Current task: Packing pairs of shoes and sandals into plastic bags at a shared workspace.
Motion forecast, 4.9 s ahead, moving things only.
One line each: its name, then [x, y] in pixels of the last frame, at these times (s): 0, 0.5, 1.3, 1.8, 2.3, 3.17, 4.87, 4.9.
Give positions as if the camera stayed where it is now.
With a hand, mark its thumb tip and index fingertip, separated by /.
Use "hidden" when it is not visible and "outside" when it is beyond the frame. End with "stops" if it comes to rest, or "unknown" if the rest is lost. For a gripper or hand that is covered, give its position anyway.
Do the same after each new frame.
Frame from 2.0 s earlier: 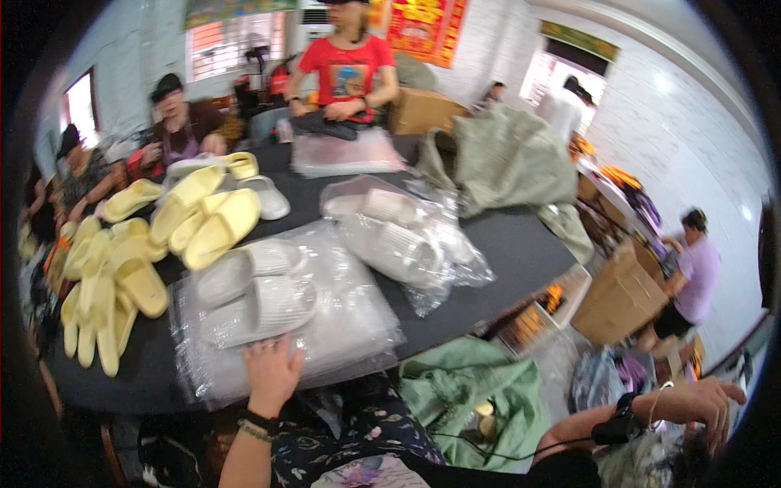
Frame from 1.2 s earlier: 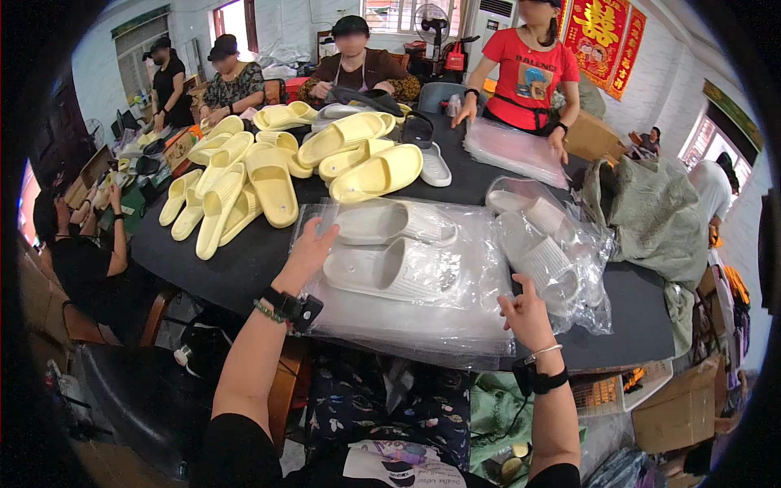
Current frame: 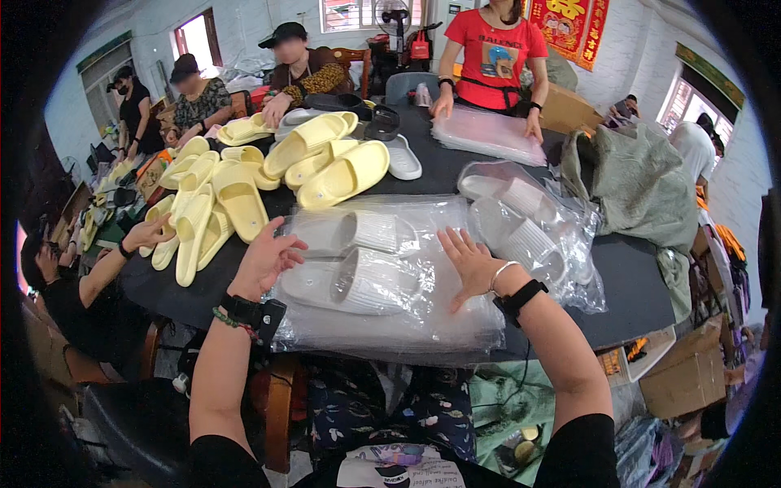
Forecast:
pair of white slide sandals: [356, 262] [356, 262] [353, 263] [293, 263] [286, 203] [393, 275] [185, 183] [184, 183]
clear plastic bag: [384, 266] [379, 266] [373, 279] [381, 274] [372, 278] stops
left hand: [292, 235]/[283, 220] [308, 264]/[317, 244] [368, 263]/[370, 248] [282, 260]/[292, 249] [272, 207]/[281, 192] [375, 266]/[374, 247] [165, 179]/[164, 177] [162, 178]/[162, 175]
right hand: [453, 311]/[442, 233] [457, 315]/[446, 243] stops

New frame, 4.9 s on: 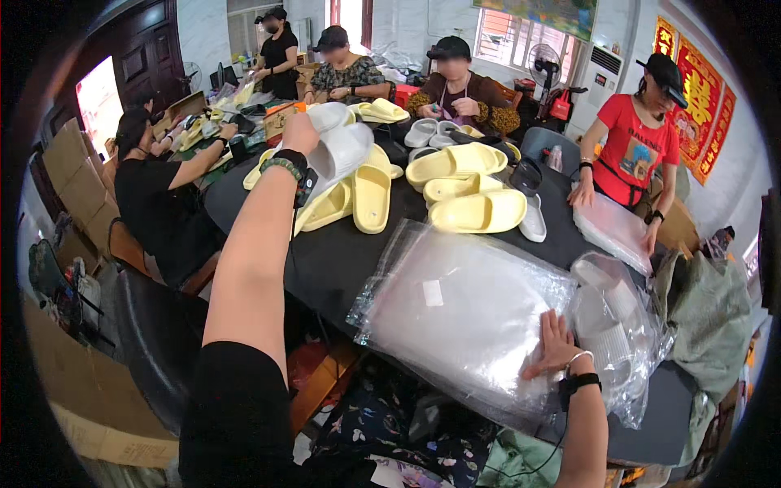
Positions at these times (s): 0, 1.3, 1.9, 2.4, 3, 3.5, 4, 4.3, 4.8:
pair of white slide sandals: [332, 144] [292, 173] stops
clear plastic bag: [464, 314] [471, 310] [471, 309] [475, 311] [474, 308] [481, 311] [490, 315] stops
left hand: [308, 129]/[308, 125] [400, 237]/[383, 229] [397, 239]/[381, 224] [413, 253]/[405, 225] [405, 252]/[397, 222] [425, 262]/[415, 236] [460, 322]/[473, 286] [470, 372]/[481, 343] [472, 370]/[482, 341]

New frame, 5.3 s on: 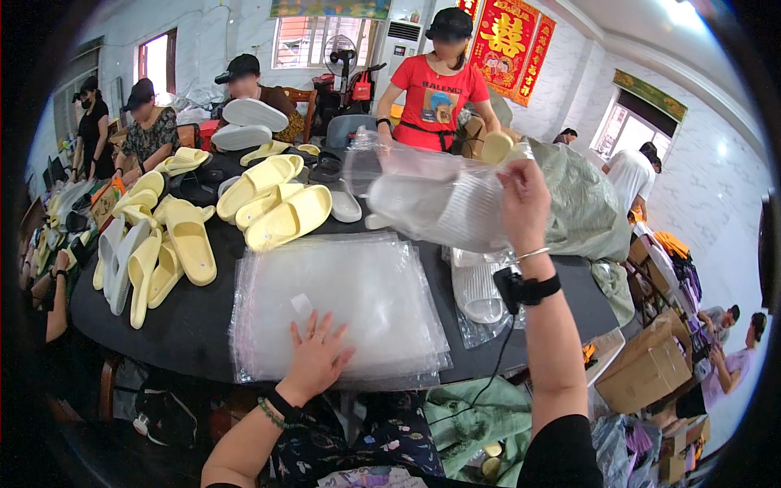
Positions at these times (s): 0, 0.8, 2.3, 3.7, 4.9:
pair of white slide sandals: [439, 207] [295, 296] [302, 291] [318, 296] [383, 300]
clear plastic bag: [437, 195] [334, 290] [326, 299] [333, 300] [333, 311]
left hand: [348, 351]/[342, 326] [391, 360]/[401, 326] [227, 281]/[234, 281] [304, 290]/[311, 273] [380, 293]/[375, 277]
right hand: [504, 174]/[511, 171] [393, 227]/[405, 220] [402, 346]/[396, 276] [399, 351]/[394, 287] [391, 384]/[392, 344]

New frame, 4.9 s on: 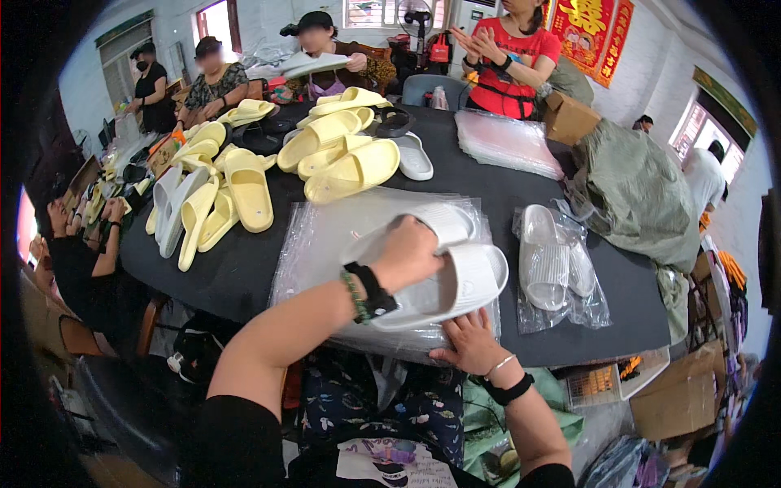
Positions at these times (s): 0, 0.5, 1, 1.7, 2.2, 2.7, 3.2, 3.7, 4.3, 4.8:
pair of white slide sandals: [439, 266] [376, 250] [332, 238] [435, 238] [394, 251] [375, 273] [280, 177] [210, 159] stops
left hand: [438, 258]/[435, 241] [375, 239]/[354, 234] [329, 232]/[316, 225] [443, 228]/[427, 217] [394, 245]/[389, 230] [367, 280]/[356, 263] [259, 183]/[266, 178] [319, 236]/[315, 203] [407, 328]/[411, 298] [409, 327]/[411, 297]

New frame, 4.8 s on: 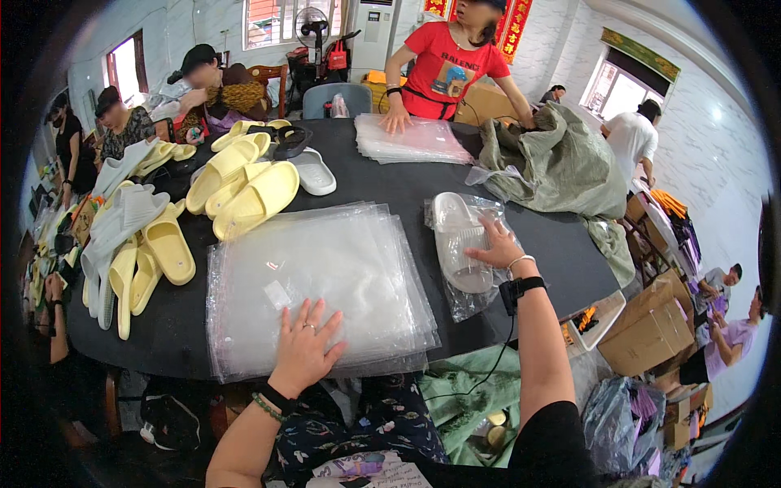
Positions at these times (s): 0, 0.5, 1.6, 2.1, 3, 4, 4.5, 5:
pair of white slide sandals: [467, 242] [480, 211] [279, 284] [287, 284] [287, 281] [273, 288] stops
clear plastic bag: [473, 254] [488, 218] [311, 277] [311, 285] [327, 282] [311, 280] [309, 289] [304, 293]
left hand: [343, 344]/[337, 315] [347, 343]/[337, 314] [230, 285]/[211, 269] [248, 209]/[243, 232] [274, 244]/[261, 221] [368, 329]/[370, 315] [237, 280]/[226, 273] [240, 277]/[242, 260]
right hand: [467, 251]/[484, 217] [506, 214]/[509, 197] [382, 215]/[395, 214] [356, 211]/[368, 219] [387, 201]/[386, 209] [386, 196]/[392, 184] [394, 336]/[385, 264] [393, 334]/[384, 264]

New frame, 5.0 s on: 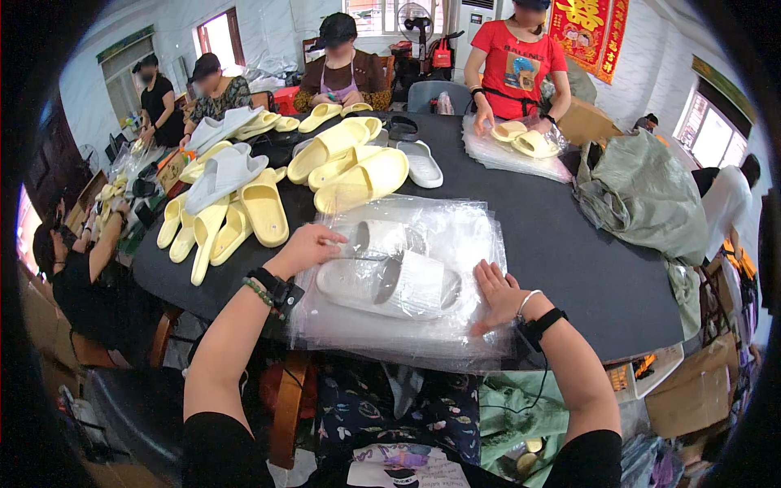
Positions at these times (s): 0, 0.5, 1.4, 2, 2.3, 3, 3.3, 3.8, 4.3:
pair of white slide sandals: [390, 268] [409, 266] [267, 209] [451, 275] [415, 266] [387, 282] [387, 292] [380, 292] [253, 261]
left hand: [338, 250]/[342, 234] [389, 273]/[390, 252] [251, 209]/[240, 206] [455, 260]/[436, 252] [421, 249]/[401, 252] [381, 272]/[363, 271] [385, 293]/[373, 282] [386, 291]/[368, 285] [292, 256]/[283, 253]
right hand: [474, 336]/[480, 266] [472, 338]/[478, 269] [474, 339]/[480, 268] [440, 357]/[470, 308] stops

